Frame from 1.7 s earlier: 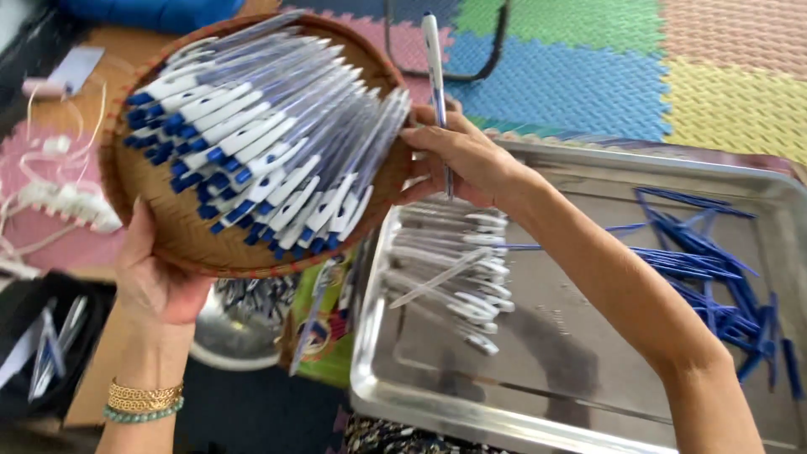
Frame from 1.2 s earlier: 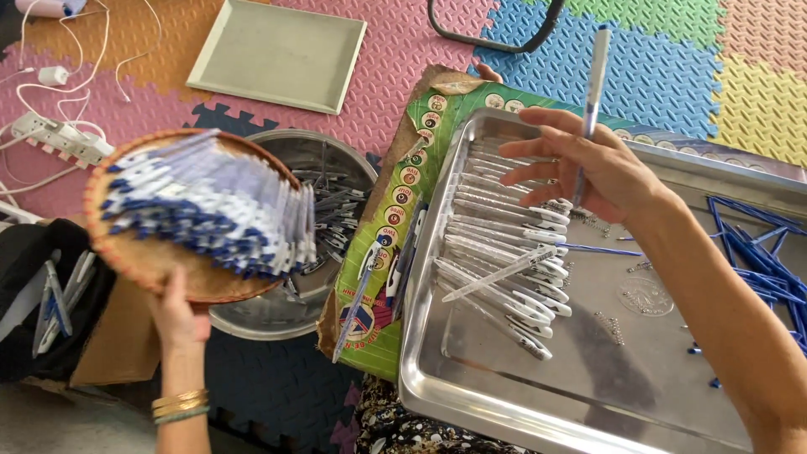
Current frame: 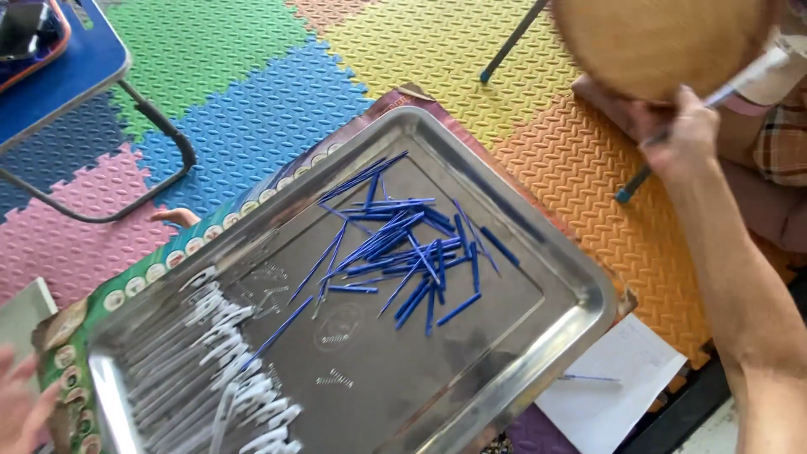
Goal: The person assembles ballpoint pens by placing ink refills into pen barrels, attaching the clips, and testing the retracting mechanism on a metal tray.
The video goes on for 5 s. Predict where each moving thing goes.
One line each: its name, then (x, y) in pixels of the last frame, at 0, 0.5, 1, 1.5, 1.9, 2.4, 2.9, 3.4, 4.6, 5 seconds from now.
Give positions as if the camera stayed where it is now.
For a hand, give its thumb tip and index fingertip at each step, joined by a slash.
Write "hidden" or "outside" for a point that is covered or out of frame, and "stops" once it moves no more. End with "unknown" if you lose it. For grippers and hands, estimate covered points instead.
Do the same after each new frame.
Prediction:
white and blue pen with barcode: (719, 95) (664, 146) (617, 191) (576, 231) (553, 370) outside outside outside (352, 244) (349, 275)
left hand: (66, 366)/(35, 322) outside outside outside outside outside outside outside outside outside

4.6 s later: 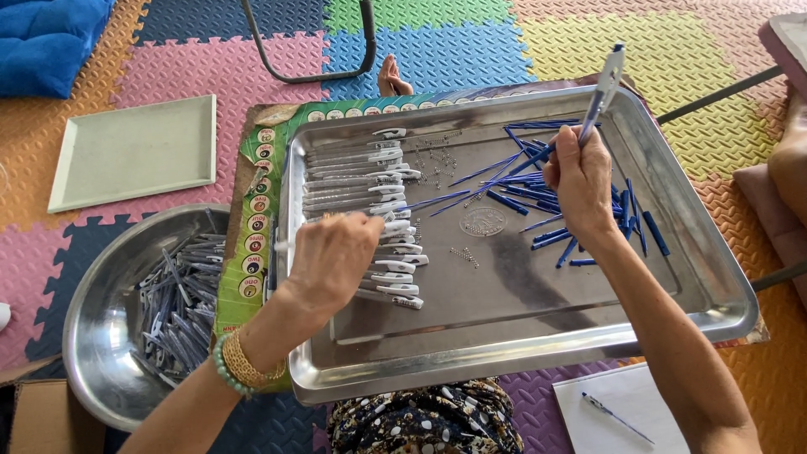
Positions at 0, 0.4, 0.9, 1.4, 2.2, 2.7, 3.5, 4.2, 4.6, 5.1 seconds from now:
white and blue pen with barcode: (596, 107) (551, 152) (440, 244) (427, 238) (449, 199) (440, 207) (530, 166) (557, 184) (600, 189) (601, 194)
white and blue pen: (330, 235) (353, 239) (365, 247) hidden hidden hidden hidden hidden hidden hidden
handful of white and blue pens: hidden hidden hidden hidden hidden hidden hidden hidden (191, 346) (170, 304)
left hand: (351, 246)/(376, 229) (367, 274)/(384, 265) (357, 264)/(367, 249) (376, 279)/(379, 263) (377, 312)/(387, 275) (168, 286)/(131, 277) (230, 339)/(228, 349) (217, 326)/(189, 340) (224, 330)/(212, 357) (236, 272)/(227, 266)
right hand: (565, 133)/(549, 149) (549, 174)/(553, 178) (440, 258)/(453, 253) (424, 257)/(423, 253) (456, 208)/(449, 192) (463, 201)/(450, 194) (546, 176)/(544, 162) (546, 210)/(537, 213) (585, 212)/(571, 221) (584, 217)/(570, 229)

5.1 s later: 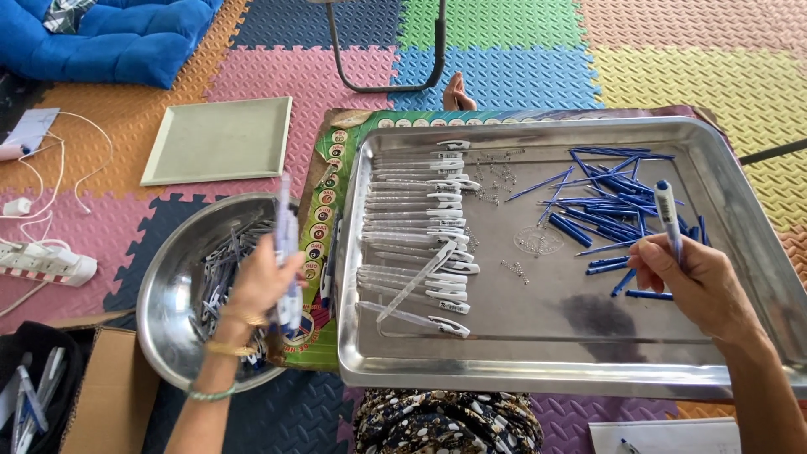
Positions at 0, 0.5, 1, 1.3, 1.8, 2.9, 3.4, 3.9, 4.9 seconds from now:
white and blue pen with barcode: (671, 227) (675, 240) (637, 243) (611, 249) (622, 267) (570, 193) (683, 134) (681, 138) (528, 228)
handful of white and blue pens: (286, 259) (330, 274) stops
white and blue pen: hidden hidden (374, 264) (459, 255) (488, 265) (488, 279) (444, 260) (399, 208) hidden
blue ink refill: hidden hidden hidden hidden hidden hidden (626, 205) (565, 243) (565, 243)
left hand: (300, 255)/(292, 249) (301, 262)/(301, 236) (371, 267)/(379, 230) (468, 258)/(476, 248) (499, 285)/(506, 240) (506, 283)/(513, 256) (459, 263)/(467, 255) (429, 231)/(437, 231) (327, 217)/(320, 203)
right hand: (649, 248)/(632, 259) (650, 264)/(632, 271) (584, 272)/(554, 286) (518, 265)/(518, 254) (523, 261)/(531, 252) (549, 220)/(535, 224) (655, 151)/(634, 173) (655, 159)/(638, 174) (510, 235)/(531, 248)

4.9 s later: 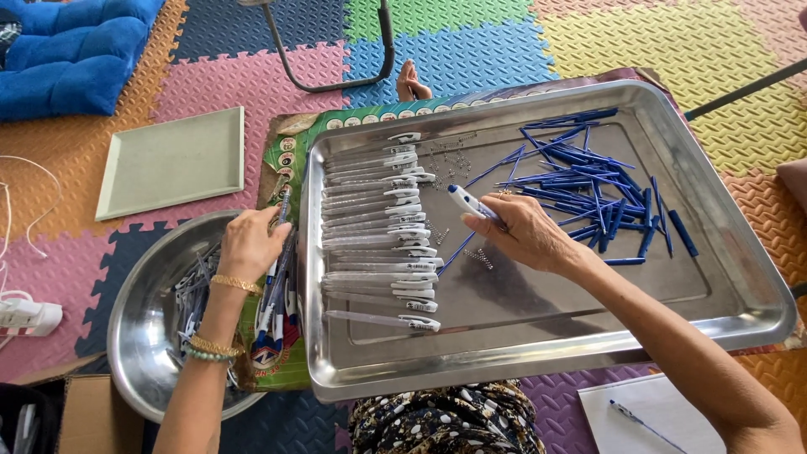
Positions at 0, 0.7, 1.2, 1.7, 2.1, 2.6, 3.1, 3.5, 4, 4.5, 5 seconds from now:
white and blue pen with barcode: (485, 213) (500, 220) (478, 230) (480, 266) (603, 232) (553, 243) (544, 252) (534, 304) (548, 195) (603, 164) (617, 195)
white and blue pen: (280, 227) (251, 225) (376, 287) (429, 329) (429, 273) (441, 272) (446, 276) (435, 283) (435, 311) (411, 268) (400, 256)
blue ink refill with plunger: hidden hidden hidden hidden hidden hidden hidden hidden (481, 257) (530, 242) (522, 259)
left hand: (289, 227)/(280, 213) (263, 224)/(256, 206) (387, 301)/(377, 283) (441, 331)/(460, 315) (430, 268)/(442, 240) (445, 275)/(461, 243) (454, 277)/(457, 244) (445, 279)/(454, 252) (446, 315)/(469, 284) (423, 275)/(439, 266) (433, 272)/(421, 274)
right hand: (468, 222)/(492, 232) (484, 228)/(498, 243) (455, 264)/(436, 266) (471, 282)/(457, 256) (520, 234)/(500, 264) (471, 252)/(477, 245) (461, 257)/(469, 256) (470, 268)/(475, 269) (520, 218)/(509, 236) (589, 180)/(578, 199) (596, 205)/(605, 213)

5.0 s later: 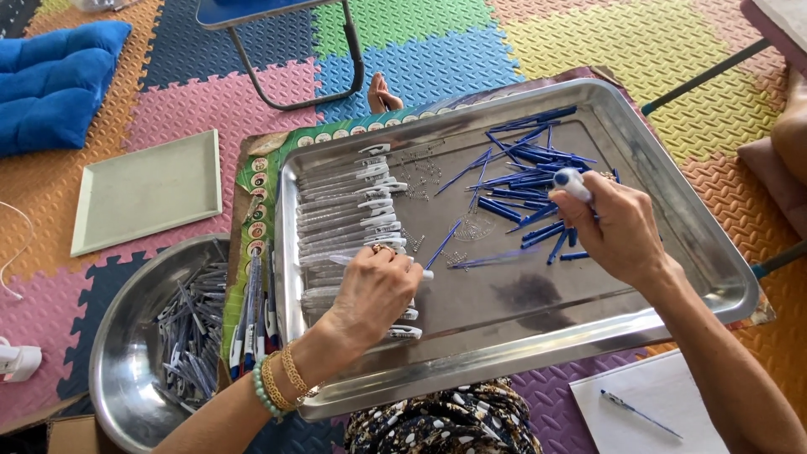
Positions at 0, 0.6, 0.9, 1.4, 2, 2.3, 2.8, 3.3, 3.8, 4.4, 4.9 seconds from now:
white and blue pen with barcode: (577, 189) (585, 191) (558, 213) (479, 255) (484, 233) (490, 214) (536, 225) (508, 258) (532, 234) (571, 115) (586, 108)
white and blue pen: (378, 266) (355, 259) hidden hidden hidden hidden hidden hidden hidden hidden hidden
white and blue pen: hidden hidden hidden (250, 304) (291, 273) (402, 298) (409, 310) (413, 303) (407, 304) (378, 270) (357, 211)
blue ink refill with plunger: hidden hidden hidden hidden hidden hidden hidden hidden hidden (486, 198) (497, 219)
left hand: (412, 279)/(401, 283) (353, 272)/(363, 249) (342, 270)/(345, 238) (265, 277)/(256, 267) (261, 271)/(248, 264) (332, 361)/(370, 301) (415, 312)/(424, 288) (423, 310)/(425, 272) (418, 301)/(425, 273) (387, 270)/(398, 258) (379, 219)/(381, 228)
right hand: (559, 201)/(569, 207) (580, 206)/(577, 194) (550, 224)/(544, 214) (491, 261)/(494, 253) (469, 264)/(443, 257) (453, 254)/(439, 252) (499, 235)/(469, 261) (431, 284)/(441, 273) (452, 251)/(443, 254) (536, 141)/(526, 163) (568, 134)/(560, 149)

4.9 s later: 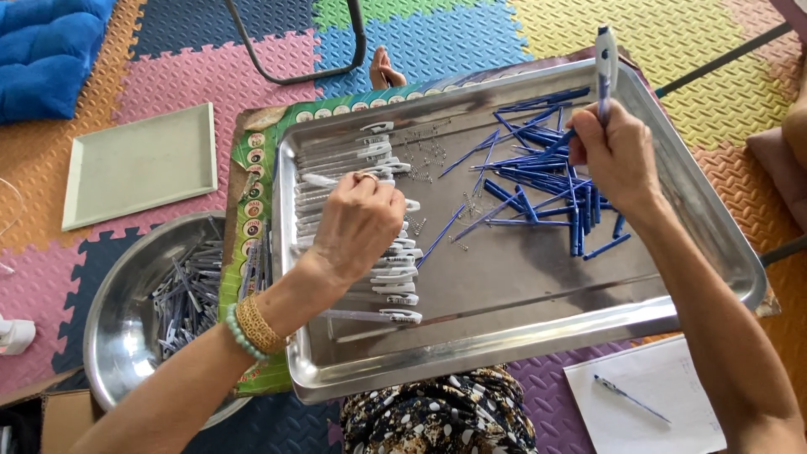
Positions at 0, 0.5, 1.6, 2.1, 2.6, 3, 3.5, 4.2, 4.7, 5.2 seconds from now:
white and blue pen with barcode: (604, 88) (548, 161) (429, 236) (505, 164) (543, 220) (551, 215) (571, 280) (602, 267) (640, 110) (624, 96)
white and blue pen: (359, 192) (328, 226) hidden hidden hidden hidden hidden hidden hidden hidden
white and blue pen: hidden hidden (244, 306) (292, 272) (439, 271) (454, 312) (453, 309) (445, 300) (418, 294) (401, 209)
blue ink refill: (440, 237) (440, 237) (431, 252) hidden hidden hidden hidden hidden hidden hidden
blue ink refill with plunger: (504, 204) (504, 224) hidden hidden hidden hidden hidden hidden hidden hidden
left hand: (382, 201)/(384, 211) (350, 226)/(354, 228) (259, 268)/(251, 260) (275, 237)/(275, 215) (402, 286)/(401, 276) (462, 329)/(472, 305) (466, 323)/(469, 291) (463, 310)/(460, 282) (435, 302)/(443, 274) (414, 217)/(423, 214)
right hand: (584, 115)/(574, 132) (550, 181)/(551, 173) (461, 229)/(447, 227) (531, 171)/(527, 162) (500, 269)/(491, 258) (517, 245)/(494, 247) (480, 302)/(493, 282) (495, 266)/(487, 272) (598, 137)/(576, 159) (595, 124)/(578, 142)

